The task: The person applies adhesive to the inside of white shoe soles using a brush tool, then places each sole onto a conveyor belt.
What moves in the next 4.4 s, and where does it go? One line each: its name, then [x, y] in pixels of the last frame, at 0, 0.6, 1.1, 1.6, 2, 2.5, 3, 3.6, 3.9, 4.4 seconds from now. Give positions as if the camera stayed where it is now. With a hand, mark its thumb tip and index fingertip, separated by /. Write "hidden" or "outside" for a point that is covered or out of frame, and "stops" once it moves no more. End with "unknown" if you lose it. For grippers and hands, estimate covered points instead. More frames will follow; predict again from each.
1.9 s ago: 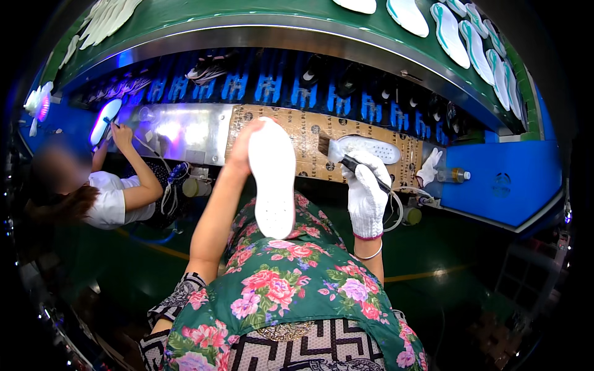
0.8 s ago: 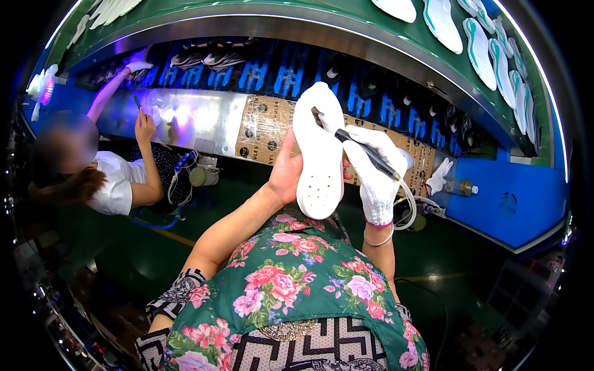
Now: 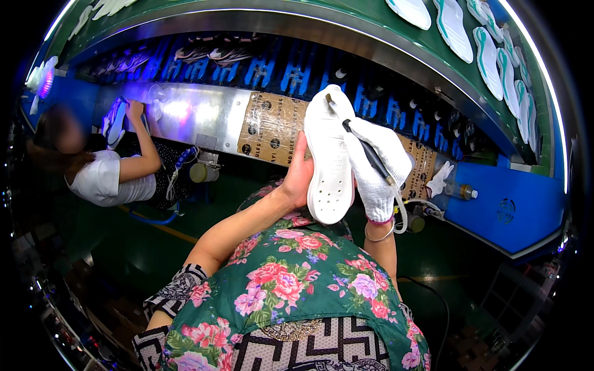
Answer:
glue brush with hose: [348, 126] [340, 127] [296, 150] [299, 151] [291, 155] [277, 174] [284, 159] [277, 171] [286, 166] [283, 174]
white shoe sole: [329, 156] [318, 157] [300, 142] [281, 126] [273, 111] [266, 104] [290, 107] [309, 128] [310, 136] [306, 140]
left hand: [296, 130]/[348, 143] [288, 134]/[331, 133] [269, 122]/[316, 125] [243, 109]/[302, 113] [234, 101]/[301, 112] [229, 93]/[291, 100] [257, 83]/[307, 101] [309, 95]/[321, 113] [329, 112]/[318, 120] [331, 122]/[319, 123]
right hand: [351, 140]/[358, 124] [340, 151]/[342, 137] [306, 173]/[301, 160] [304, 173]/[304, 155] [295, 181]/[288, 166] [288, 193]/[284, 181] [292, 179]/[283, 167] [284, 192]/[277, 180] [294, 186]/[285, 176] [291, 191]/[288, 180]

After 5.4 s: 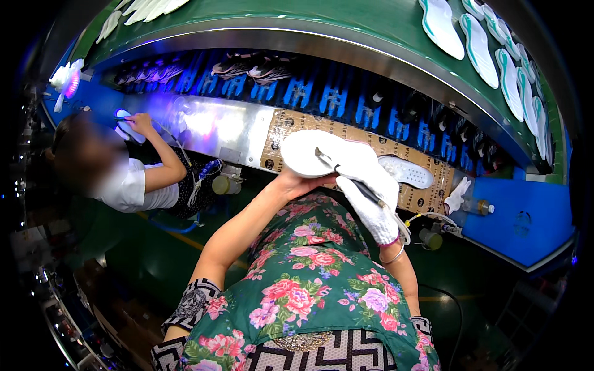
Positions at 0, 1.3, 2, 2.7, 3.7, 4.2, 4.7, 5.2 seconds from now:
glue brush with hose: [338, 169] [344, 147] [328, 161] [312, 178] [313, 184] [307, 194] [321, 175] [344, 158]
white shoe sole: [327, 155] [338, 155] [333, 140] [323, 121] [351, 131] [355, 144] [353, 124] [333, 126]
left hand: [313, 147]/[329, 145] [308, 149]/[348, 147] [287, 138]/[339, 131] [270, 117]/[333, 118] [301, 101]/[350, 111] [317, 109]/[354, 127] [308, 97]/[354, 104] [307, 110]/[342, 115]
right hand: [344, 180]/[346, 169] [341, 172]/[349, 155] [328, 185]/[329, 172] [318, 196]/[314, 185] [320, 206]/[312, 195] [314, 215]/[309, 206] [324, 193]/[327, 180] [351, 169]/[353, 157]

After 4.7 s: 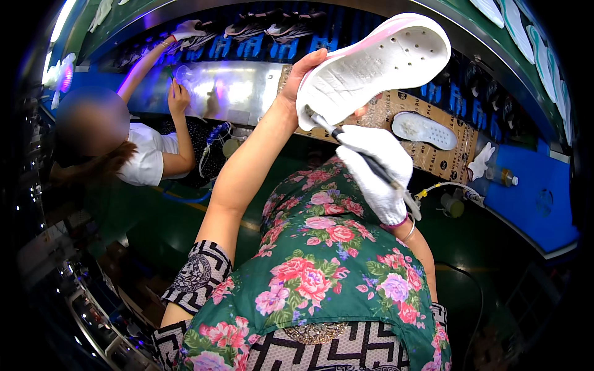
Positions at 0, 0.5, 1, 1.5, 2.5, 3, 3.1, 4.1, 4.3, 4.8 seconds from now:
glue brush with hose: [337, 134] [364, 114] [334, 132] [373, 123] [382, 130] [379, 114] [379, 114] [340, 113] [351, 93] [359, 93]
white shoe sole: [373, 70] [348, 77] [309, 78] hidden hidden hidden hidden hidden hidden hidden
white shoe sole: hidden hidden outside outside outside [174, 50] [181, 62] [323, 131] [337, 127] [334, 128]
left hand: [317, 45]/[372, 53] [318, 62]/[358, 68] [279, 73]/[328, 70] outside outside [136, 97]/[132, 95] [137, 102]/[133, 99] [287, 105]/[349, 112] [293, 101]/[352, 94] [295, 101]/[347, 93]
right hand: [341, 155]/[344, 140] [372, 127]/[373, 113] [349, 141]/[347, 129] [386, 127]/[383, 117] [395, 132]/[392, 124] [394, 118]/[387, 107] [395, 116]/[387, 105] [351, 132]/[353, 114] [357, 122]/[361, 101] [358, 124]/[360, 106]

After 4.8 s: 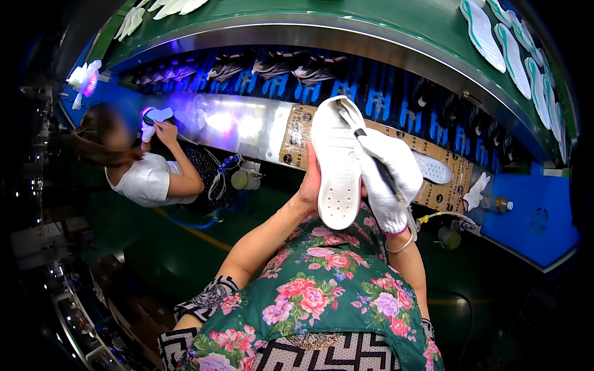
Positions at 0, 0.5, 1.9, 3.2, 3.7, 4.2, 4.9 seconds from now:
glue brush with hose: [360, 134] [320, 163] [312, 179] [324, 175] [370, 141] [354, 157] [365, 128]
white shoe sole: [338, 163] [321, 142] [318, 109] [337, 151] [337, 138] [343, 139] [354, 150]
left hand: [306, 139]/[351, 134] [281, 125]/[338, 124] [277, 89]/[336, 100] [363, 131]/[353, 141] [335, 129]/[357, 132] [306, 129]/[342, 125] [324, 145]/[366, 141]
right hand: [358, 160]/[361, 145] [331, 183]/[326, 169] [320, 197]/[316, 184] [330, 195]/[324, 184] [377, 151]/[378, 142] [360, 171]/[363, 157] [366, 162]/[371, 143]

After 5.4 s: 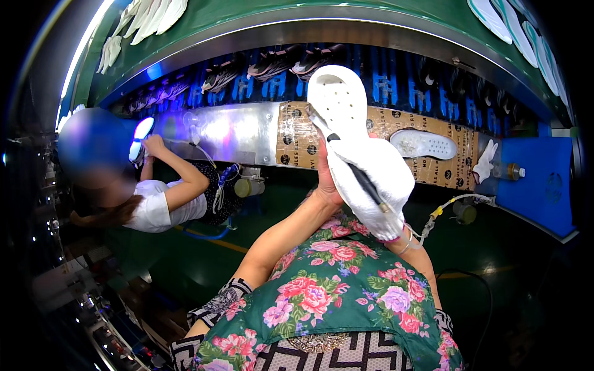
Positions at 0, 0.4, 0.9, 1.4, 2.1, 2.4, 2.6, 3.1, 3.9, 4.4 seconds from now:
glue brush with hose: [333, 138] [341, 141] [332, 155] [340, 161] [336, 169] [325, 186] [326, 179] [326, 168] [385, 135] [377, 154]
white shoe sole: [340, 125] [336, 129] [323, 114] [320, 115] [352, 115] [360, 121] [364, 122] [351, 106] [240, 95] outside
left hand: [317, 136]/[363, 128] [305, 128]/[359, 119] [289, 120]/[348, 110] [280, 114]/[337, 100] [300, 110]/[355, 100] [304, 114]/[365, 108] [310, 116]/[369, 110] [309, 103]/[357, 93] [210, 123]/[277, 70] [231, 20]/[240, 13]
right hand: [349, 160]/[352, 137] [353, 160]/[356, 142] [339, 178]/[337, 163] [344, 182]/[341, 168] [343, 190]/[338, 175] [336, 201]/[335, 187] [335, 200]/[329, 191] [337, 183]/[335, 170] [395, 141]/[392, 130] [388, 155]/[386, 145]

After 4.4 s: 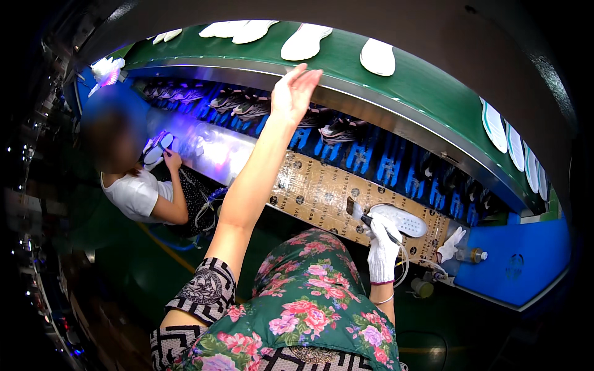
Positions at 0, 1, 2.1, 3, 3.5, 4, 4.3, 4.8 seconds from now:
glue brush with hose: [367, 220] [401, 222] [405, 229] [423, 229] [420, 229] [416, 224] [413, 220] [415, 199]
white shoe sole: [253, 32] [253, 32] [253, 32] [268, 2] [253, 4] [202, 6] [198, 11] [190, 66]
white shoe sole: [230, 29] [230, 29] [230, 29] [240, 1] [229, 4] [189, 8] stops
white shoe sole: [213, 30] [213, 30] [213, 30] [213, 30] [201, 10] [168, 15] stops
white shoe sole: hidden hidden outside [195, 13] [176, 17] [149, 24] stops
white shoe sole: hidden hidden outside [118, 34] [118, 34] [120, 34] [131, 32] [131, 32]
left hand: [294, 66]/[301, 63] [323, 54]/[304, 28] outside [298, 26]/[298, 3] [281, 24]/[288, 13] [224, 19]/[231, 10] [205, 30]/[208, 23] [194, 99]/[190, 91]
right hand: [376, 223]/[375, 215] [410, 223]/[407, 215] [391, 228]/[406, 215] [430, 229]/[427, 223] [427, 231]/[424, 223] [422, 222]/[419, 217] [419, 218]/[416, 209] [425, 204]/[423, 195]

